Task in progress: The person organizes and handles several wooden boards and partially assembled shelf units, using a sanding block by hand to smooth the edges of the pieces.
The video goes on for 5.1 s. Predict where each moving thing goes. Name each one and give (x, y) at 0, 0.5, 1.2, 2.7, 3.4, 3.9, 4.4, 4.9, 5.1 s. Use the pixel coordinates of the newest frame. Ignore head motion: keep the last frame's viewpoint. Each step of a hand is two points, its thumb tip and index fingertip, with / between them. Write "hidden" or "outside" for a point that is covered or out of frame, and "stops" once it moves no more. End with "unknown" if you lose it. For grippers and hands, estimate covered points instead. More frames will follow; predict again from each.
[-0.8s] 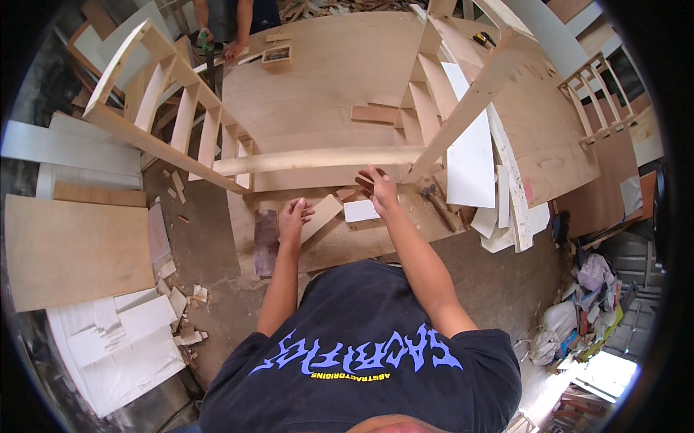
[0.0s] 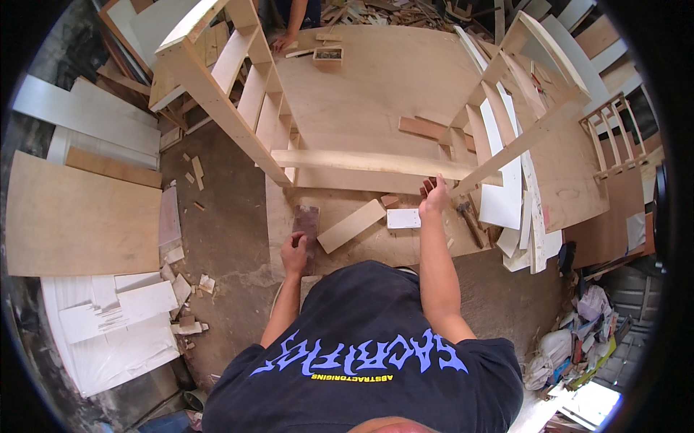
long pale wooden plank: (385, 163) (412, 161) (383, 200) (439, 285) (435, 264) (458, 238) (457, 250) (437, 231) (433, 235)
thin red hacksaw blade: hidden hidden hidden hidden hidden hidden (475, 205) (475, 205) (490, 238)
left hand: (303, 236)/(302, 234) (339, 203)/(338, 198) (300, 265)/(279, 242) (363, 336)/(359, 321) (364, 300)/(361, 281) (377, 265)/(365, 249) (386, 267)/(375, 258) (384, 287)/(378, 288) (380, 293)/(375, 295)
right hand: (441, 174)/(436, 175) (438, 164)/(437, 165) (394, 192)/(392, 196) (446, 293)/(442, 288) (437, 267)/(434, 268) (447, 243)/(443, 244) (473, 246)/(464, 245) (479, 251)/(475, 255) (481, 242)/(478, 247)

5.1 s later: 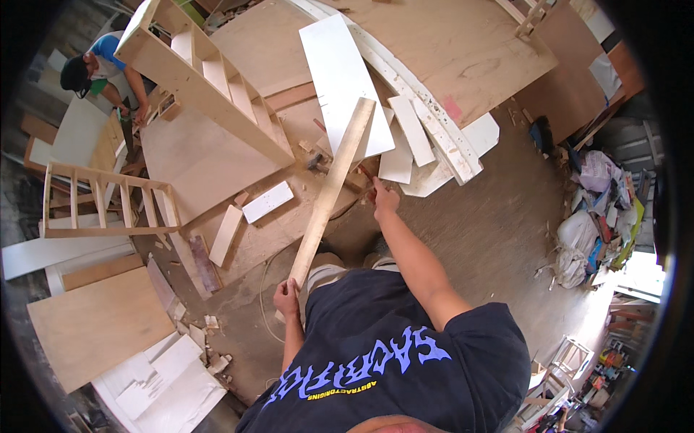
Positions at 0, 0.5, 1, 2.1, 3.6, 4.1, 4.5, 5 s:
long pale wooden plank: (327, 197) (327, 195) (325, 197) (379, 196) (543, 129) (556, 95) (555, 98) (552, 83)
thin red hacksaw blade: (368, 175) (368, 174) (365, 176) (432, 243) (601, 129) (608, 94) (587, 69) (561, 53)
left hand: (289, 279)/(290, 282) (277, 269)/(277, 271) (271, 267)/(272, 266) (315, 286)/(318, 295) (512, 139)/(503, 151) (531, 93)/(525, 102) (532, 86)/(528, 96) (524, 83)/(524, 93)
right hand: (376, 179)/(378, 186) (381, 179)/(383, 183) (379, 181)/(380, 182) (439, 256)/(435, 262) (587, 152)/(582, 154) (594, 115)/(590, 110) (580, 101)/(579, 102) (565, 76)/(562, 80)

